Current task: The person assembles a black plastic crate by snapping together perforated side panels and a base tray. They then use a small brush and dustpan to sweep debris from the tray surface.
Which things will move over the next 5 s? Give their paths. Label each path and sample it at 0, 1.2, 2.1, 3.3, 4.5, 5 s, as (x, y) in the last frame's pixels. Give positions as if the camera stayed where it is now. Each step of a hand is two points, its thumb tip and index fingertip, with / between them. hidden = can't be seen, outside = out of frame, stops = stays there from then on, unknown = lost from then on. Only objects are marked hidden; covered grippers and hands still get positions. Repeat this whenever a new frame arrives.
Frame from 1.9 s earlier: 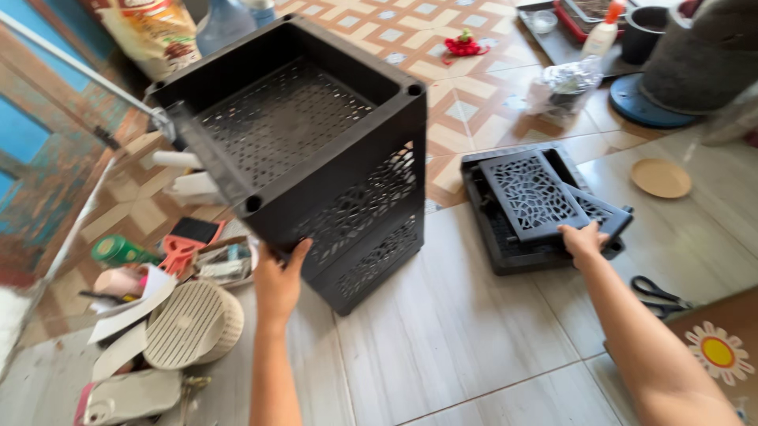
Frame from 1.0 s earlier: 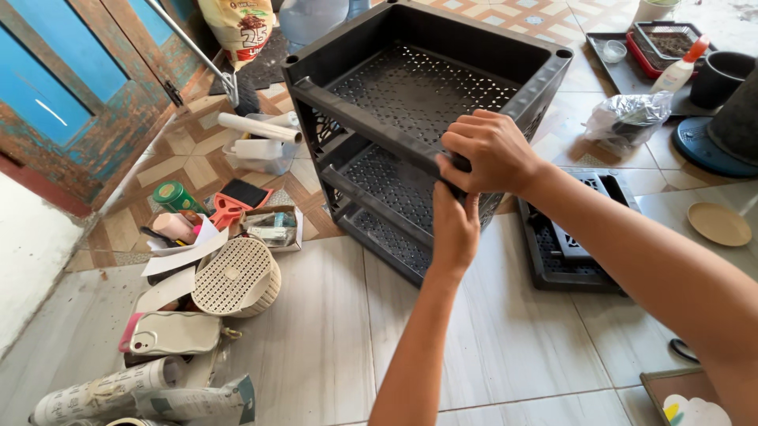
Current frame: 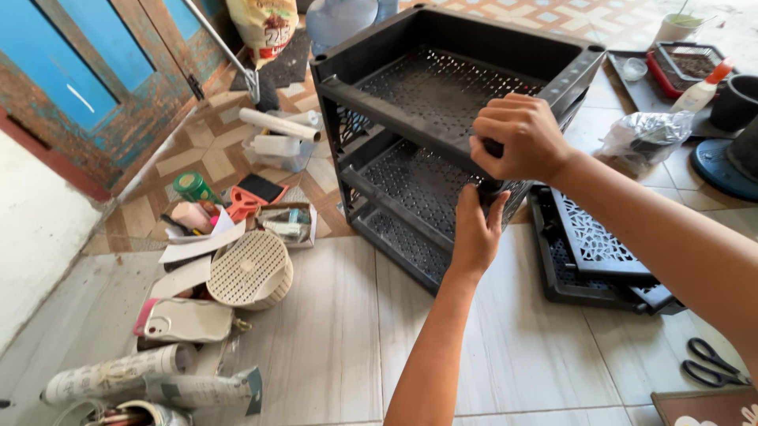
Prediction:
black perforated tray: (456, 89) (519, 73) (492, 105) (491, 92) (508, 114) (685, 66)
black perforated tray: (415, 180) (479, 172) (476, 218) (472, 216) (485, 215) (498, 202)
black lattice side panel: (527, 183) (591, 163) (571, 179) (565, 169) hidden (555, 128)
black lattice side panel: (349, 124) (402, 136) (375, 168) (377, 160) (449, 219) (444, 218)
black rack base with lattice sides: (412, 239) (454, 234) (447, 265) (450, 265) (435, 288) (441, 288)
left hand: (509, 197)/(490, 195) (387, 189)/(379, 186) (424, 200)/(389, 165) (428, 198)/(391, 164) (415, 148)/(382, 126) (448, 166)/(426, 143)
right hand: (477, 140)/(494, 145) (371, 99)/(418, 96) (404, 169)/(424, 167) (410, 150)/(429, 139) (405, 97)/(442, 77) unknown

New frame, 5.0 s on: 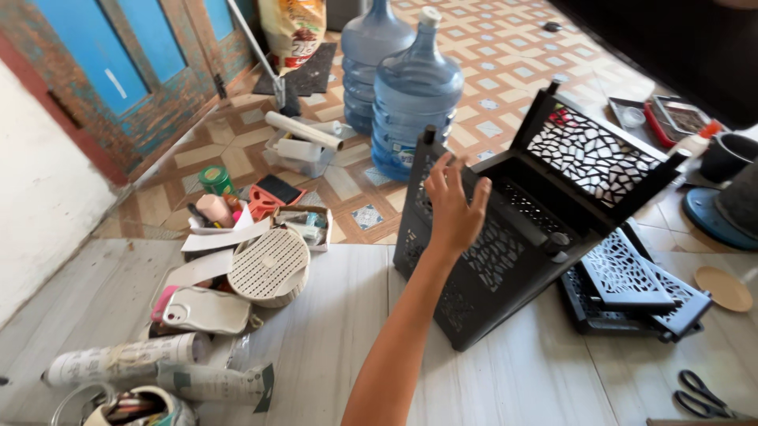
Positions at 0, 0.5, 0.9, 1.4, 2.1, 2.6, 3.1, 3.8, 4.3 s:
black perforated tray: (708, 112) outside (739, 243) (664, 252) (674, 253) stops
black perforated tray: (533, 219) (559, 201) (529, 198) (518, 198) (475, 211) (471, 219) (467, 212) (437, 182) (437, 176)
black lattice side panel: (592, 156) (637, 137) (632, 131) (633, 138) (589, 172) (576, 191) (558, 230) (454, 218) (459, 221)
black lattice side panel: (480, 231) (483, 205) (438, 146) (436, 146) (401, 153) (392, 159) (428, 122) (429, 106) (431, 103)
black rack base with lattice sides: (474, 296) (486, 272) (517, 257) (509, 259) (458, 279) (452, 288) (445, 273) (440, 280) (441, 282)
left hand: (489, 182)/(468, 160) (593, 260)/(589, 225) (484, 204)/(488, 169) (468, 209)/(470, 173) (581, 281)/(560, 243) (562, 281)/(556, 261) (501, 300)/(494, 286) (378, 256)/(364, 241) (378, 257)/(366, 247)

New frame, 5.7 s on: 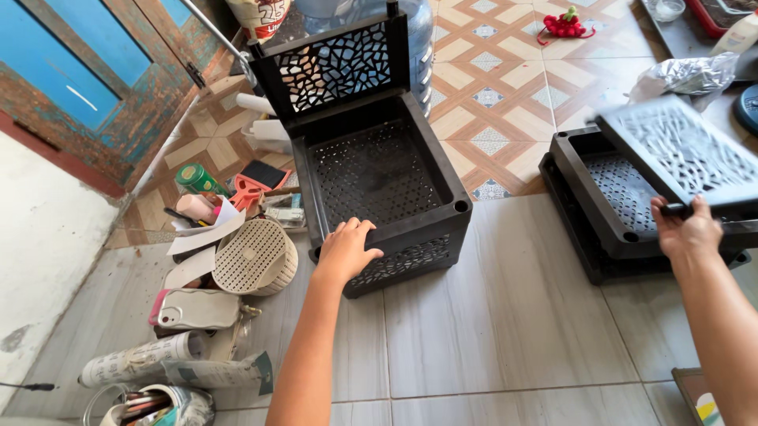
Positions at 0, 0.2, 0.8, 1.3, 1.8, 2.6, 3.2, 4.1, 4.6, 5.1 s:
black perforated tray: (379, 175) (377, 177) (410, 191) (433, 186) (459, 162) (445, 127) (423, 135) (439, 156) (439, 156) (450, 164)
black lattice side panel: (681, 151) (683, 181) (632, 189) stops
black lattice side panel: (335, 69) (335, 69) (352, 91) (357, 93) (379, 172) (404, 168) (456, 183) (454, 166) (624, 92) (681, 169)
black rack base with lattice sides: (397, 254) (397, 254) (405, 254) (419, 255) (434, 243) (408, 238) (439, 247) (437, 259) stops
left hand: (379, 255)/(371, 229) (373, 253)/(367, 230) (495, 244)/(473, 215) (338, 227)/(326, 221) (293, 212)/(289, 211) (333, 215)/(321, 204) (372, 216)/(365, 203) (359, 191)/(352, 182) (416, 216)/(399, 187) (430, 246)/(414, 211)
right hand: (702, 197)/(683, 197) (694, 204)/(674, 212) (481, 201)/(483, 193) (431, 255)/(415, 232) (520, 194)/(501, 177) (453, 238)/(453, 208) (523, 221)/(522, 206) (518, 209)/(517, 196) (631, 170)/(625, 167) (670, 200)/(672, 219)

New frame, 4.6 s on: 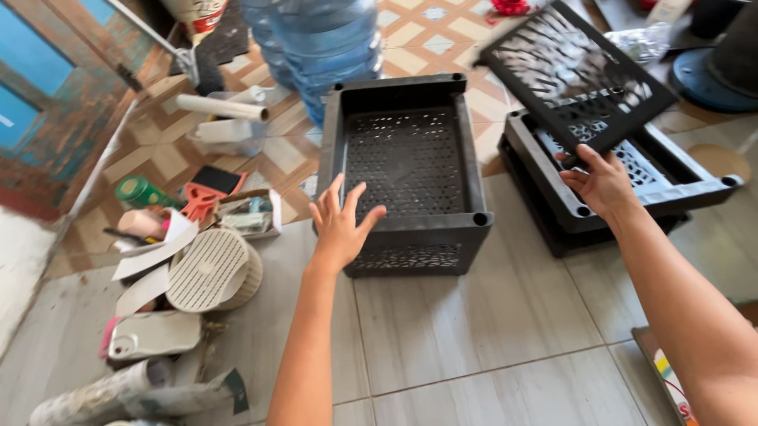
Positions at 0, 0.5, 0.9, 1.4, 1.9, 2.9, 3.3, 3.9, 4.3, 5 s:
black perforated tray: (403, 160) (409, 158) (405, 160) (401, 162) (398, 162) (366, 171) (386, 168) (388, 171) (401, 184) (396, 181)
black lattice side panel: (574, 73) (632, 145) (600, 156) stops
black rack base with lattice sides: (406, 252) (406, 252) (406, 252) (406, 256) (406, 257) (380, 228) (407, 231) (420, 236) (430, 251) (435, 254)
left hand: (382, 212)/(362, 184) (399, 241)/(380, 207) (353, 246)/(350, 216) (344, 242)/(338, 218) (345, 242)/(338, 217) (390, 268)/(340, 253) (386, 265)/(337, 245) (384, 267)/(334, 241) (375, 281)/(330, 249) (372, 284)/(329, 250)
right hand: (586, 149)/(581, 146) (624, 175)/(626, 192) (571, 170)/(588, 169) (474, 245)/(470, 214) (473, 247)/(470, 220) (387, 236)/(382, 243) (385, 237)/(378, 245) (392, 252)/(380, 252) (426, 219)/(408, 215) (417, 232)/(391, 221)

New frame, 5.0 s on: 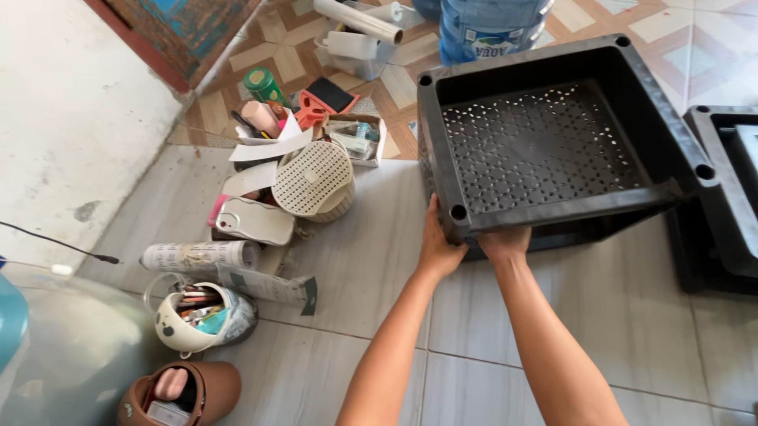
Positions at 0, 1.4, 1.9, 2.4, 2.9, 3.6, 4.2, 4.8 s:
black perforated tray: (551, 140) (509, 140) (493, 146) (491, 142) (498, 135) (516, 127) (540, 136) (546, 139)
black rack base with lattice sides: (539, 234) (487, 231) (484, 228) (488, 227) (490, 221) (503, 227) (539, 238) (539, 238)
left hand: (463, 243)/(429, 194) (489, 229)/(504, 235) (503, 195)/(530, 179) (593, 195)/(571, 171) (528, 188)/(545, 174) (456, 192)/(456, 179) (498, 212)/(504, 207) (419, 156)/(425, 157)
right hand: (527, 205)/(500, 185) (560, 242)/(591, 242) (565, 238)/(573, 242) (564, 240)/(568, 244) (566, 238)/(574, 243) (565, 238)/(572, 246) (579, 244)/(602, 248) (473, 209)/(482, 199)

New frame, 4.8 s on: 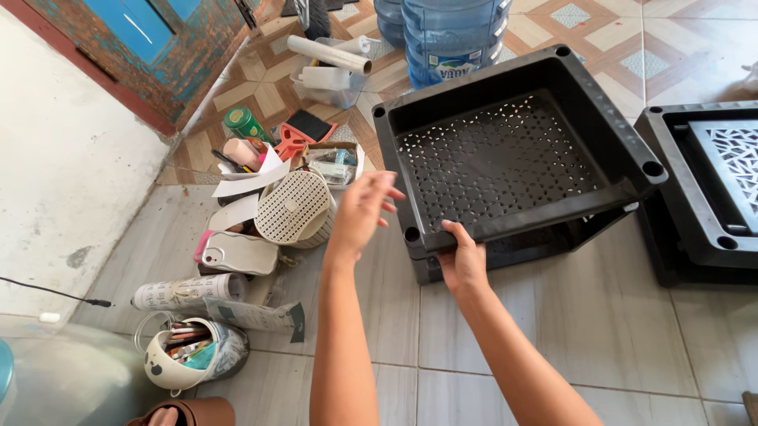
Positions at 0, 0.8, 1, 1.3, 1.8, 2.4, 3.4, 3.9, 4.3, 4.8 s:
black perforated tray: (507, 151) (528, 130) (521, 135) (527, 128) (607, 96) outside outside stops
black rack base with lattice sides: (515, 246) (495, 238) (495, 241) (497, 234) (492, 181) (509, 176) (509, 178) (510, 180) (511, 179) (507, 184)
left hand: (385, 179)/(394, 179) (439, 216)/(420, 193) (439, 214)/(430, 196) (441, 221)/(431, 200) (442, 218)/(431, 203) (445, 215)/(431, 201) (435, 242)/(434, 217) (435, 251)/(439, 238) stops
right hand: (448, 224)/(457, 213) (522, 152)/(538, 128) (426, 217)/(449, 194) (435, 194)/(454, 174) (515, 175)/(545, 152) (731, 239)/(753, 214) (557, 271)/(563, 261) (568, 276)/(568, 262) stops

